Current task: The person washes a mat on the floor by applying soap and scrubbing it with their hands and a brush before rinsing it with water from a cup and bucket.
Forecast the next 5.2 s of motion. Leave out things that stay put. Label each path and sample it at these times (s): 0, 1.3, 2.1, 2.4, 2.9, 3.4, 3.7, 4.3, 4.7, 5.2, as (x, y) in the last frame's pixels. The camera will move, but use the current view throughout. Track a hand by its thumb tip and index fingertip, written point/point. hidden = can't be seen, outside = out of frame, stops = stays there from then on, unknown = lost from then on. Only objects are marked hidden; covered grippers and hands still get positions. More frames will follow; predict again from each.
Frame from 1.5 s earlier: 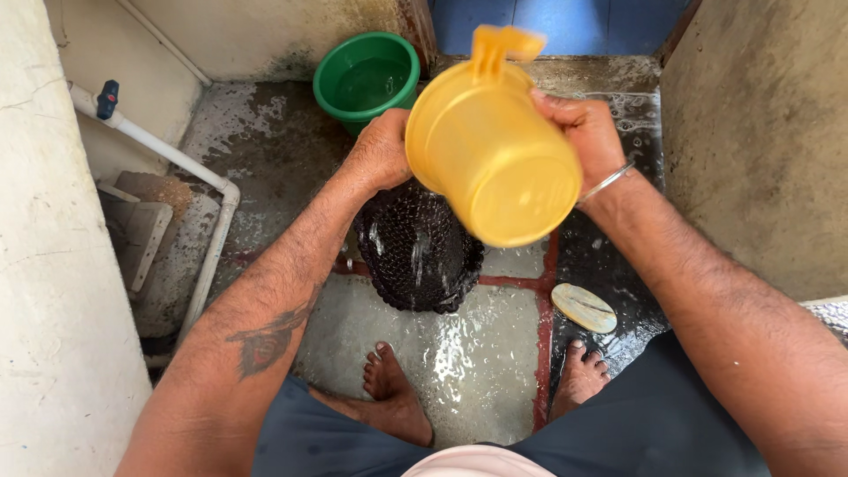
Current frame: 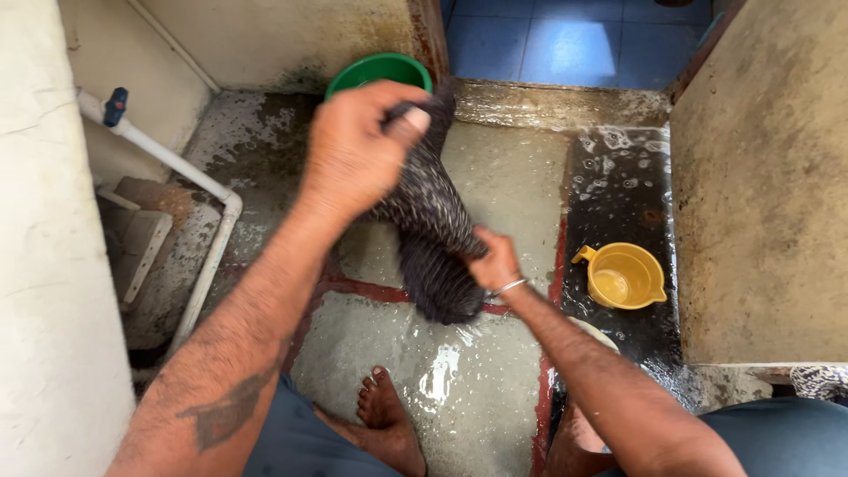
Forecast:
dark woven mat: (431, 212) (496, 168) (437, 147) (462, 160) (474, 157) (488, 147) (466, 186) (464, 171) (473, 176) (485, 158)
left hand: (418, 121)/(418, 99) (530, 253)/(450, 198) (400, 187)/(378, 155) (428, 200)/(405, 151) (428, 183)/(448, 168) (425, 180)/(398, 153) (418, 177)/(438, 167) (448, 177)/(440, 153) (451, 183)/(457, 158) (455, 169)/(436, 144)
right hand: (448, 249)/(455, 227) (542, 160)/(542, 139) (491, 207)/(514, 191) (503, 158)/(468, 190) (493, 170)/(471, 177) (484, 175)/(508, 153) (468, 208)/(475, 187) (518, 147)/(480, 153) (524, 153)/(487, 152) (539, 140)/(505, 131)

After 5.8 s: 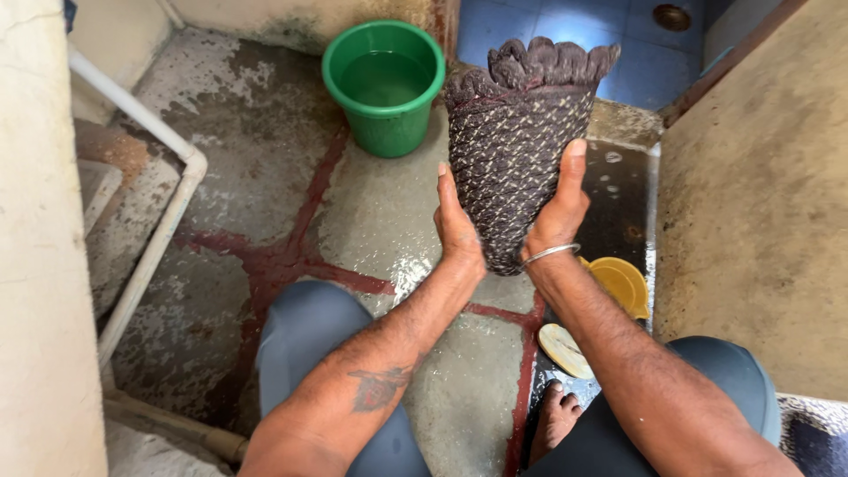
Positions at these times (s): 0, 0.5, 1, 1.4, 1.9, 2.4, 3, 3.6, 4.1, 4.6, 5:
dark woven mat: (517, 152) (518, 151) (509, 201) (486, 236) (497, 232) (457, 188) (506, 164) (500, 179) (501, 178) (494, 163) (509, 154)
left hand: (445, 168)/(472, 166) (445, 143)/(457, 158) (500, 153)/(489, 176) (530, 180)/(503, 208) (512, 168)/(504, 194) (387, 109)/(422, 108) (428, 143)/(422, 140) (429, 171)/(483, 166) (434, 191)/(482, 181) (421, 190)/(476, 174) (448, 167)/(466, 167)
right hand: (584, 145)/(546, 141) (580, 142)/(538, 139) (596, 138)/(539, 136) (549, 162)/(524, 167) (544, 152)/(516, 158) (510, 241)/(511, 170) (530, 202)/(526, 190) (504, 261)/(501, 210) (512, 247)/(523, 199) (509, 258)/(518, 213) (525, 219)/(530, 175)

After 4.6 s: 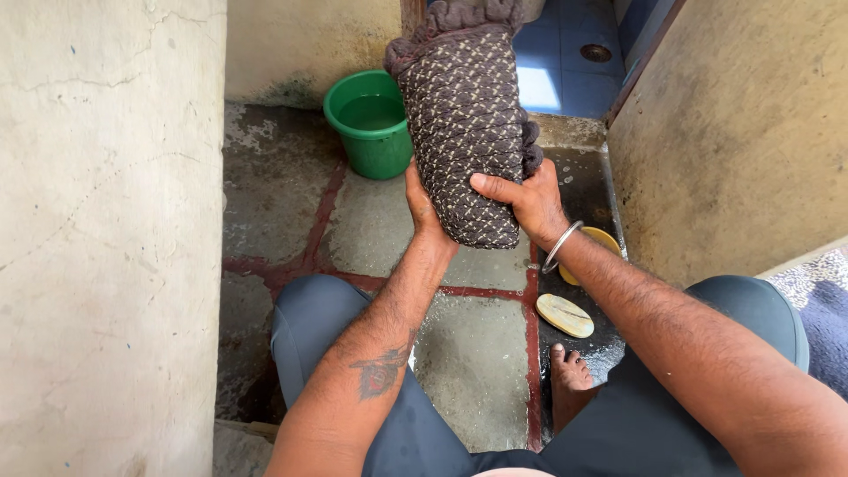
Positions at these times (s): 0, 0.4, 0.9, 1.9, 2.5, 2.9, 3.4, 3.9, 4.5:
dark woven mat: (462, 126) (473, 125) (463, 139) outside outside outside outside outside outside
white plastic bucket: (530, 9) (530, 9) (530, 9) (530, 9) (530, 9) (530, 9) (514, 1) (490, 63) (502, 100)
left hand: (414, 158)/(453, 146) (431, 133)/(445, 146) (457, 123)/(444, 127) outside outside outside outside outside outside
right hand: (481, 181)/(485, 157) (490, 159)/(491, 136) (484, 137)/(481, 143) outside (540, 70)/(534, 78) (491, 8)/outside (502, 2)/(509, 2) (491, 77)/(497, 73) (539, 131)/(517, 141)

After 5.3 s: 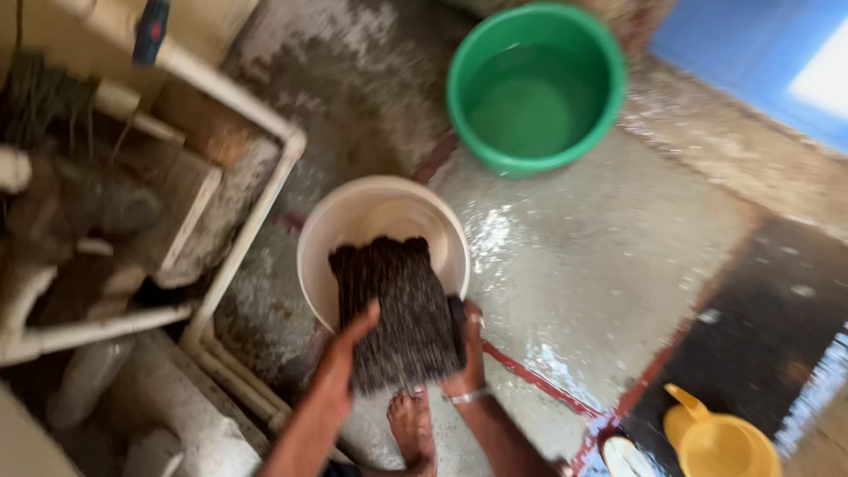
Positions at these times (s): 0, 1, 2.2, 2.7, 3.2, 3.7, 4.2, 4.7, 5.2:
dark woven mat: (395, 315) (353, 283) stops
white plastic bucket: (382, 245) (382, 245) (382, 245) (382, 245) (382, 245) (382, 245) (382, 245) (364, 257) (357, 253)
left hand: (377, 309)/(372, 321) (366, 359)/(363, 314) (427, 384)/(427, 326) (490, 405)/(482, 351) outside/(469, 450) (561, 475)/(558, 403) (517, 403)/(503, 348) (472, 309)/(444, 253) (375, 294)/(373, 285)
right hand: (470, 305)/(443, 290) (497, 253)/(495, 242) (619, 178)/(631, 169) (542, 464)/(555, 436) outside outside outside/(547, 451) (552, 420)/(558, 391) (534, 419)/(540, 388)

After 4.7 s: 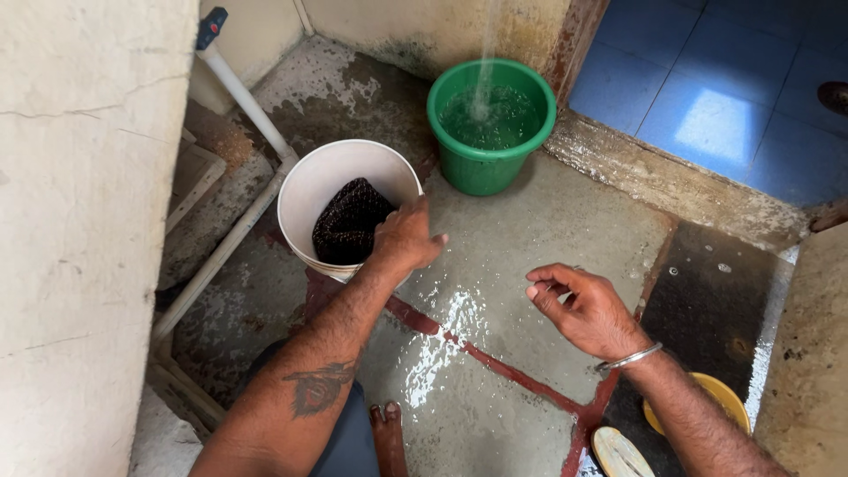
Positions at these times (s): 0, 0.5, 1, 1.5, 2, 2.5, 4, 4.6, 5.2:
yellow plastic mug: (709, 404) (709, 404) (709, 404) (709, 404) (709, 404) (709, 404) (709, 404) (692, 406) (629, 285)
left hand: (448, 241)/(421, 199) (352, 268)/(350, 262) (437, 251)/(422, 216) (528, 205)/(513, 181) (510, 190)/(496, 179) (499, 181)/(488, 176) (518, 197)/(506, 183) (537, 271)/(523, 247) (613, 341)/(592, 307)
right hand: (530, 294)/(531, 281) (514, 304)/(515, 287) (526, 307)/(529, 291) (565, 242)/(568, 233) outside outside (728, 348)/(736, 348) (674, 442)/(673, 437) (654, 360)/(646, 322)

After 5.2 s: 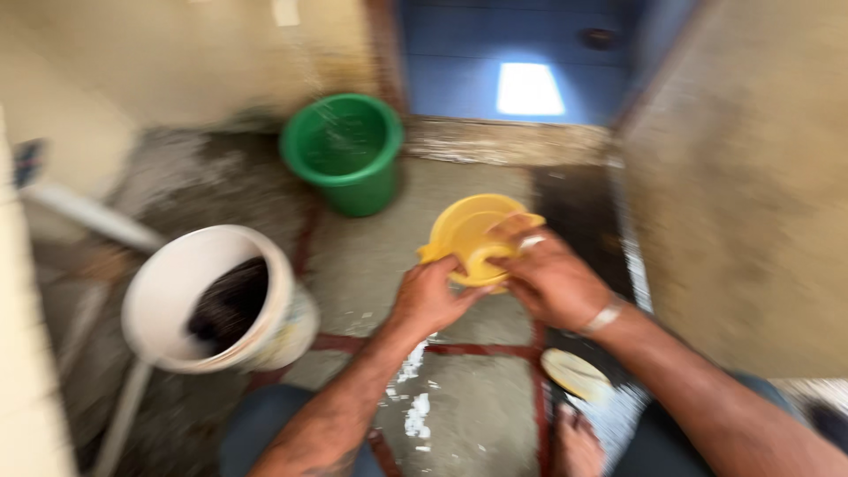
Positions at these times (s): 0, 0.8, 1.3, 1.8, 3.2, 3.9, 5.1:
yellow plastic mug: (480, 240) (346, 151) (337, 168) (335, 120) (375, 351) (404, 375) (347, 364)
oval scrub brush: (576, 375) (576, 375) (576, 375) (576, 375) (576, 375) (534, 351) (597, 368)
left hand: (485, 288)/(463, 270) (322, 126)/(325, 145) (351, 176)/(329, 177) (347, 139)/(335, 137) (372, 399)/(363, 393) (389, 421)/(386, 412) (364, 403)/(348, 402)

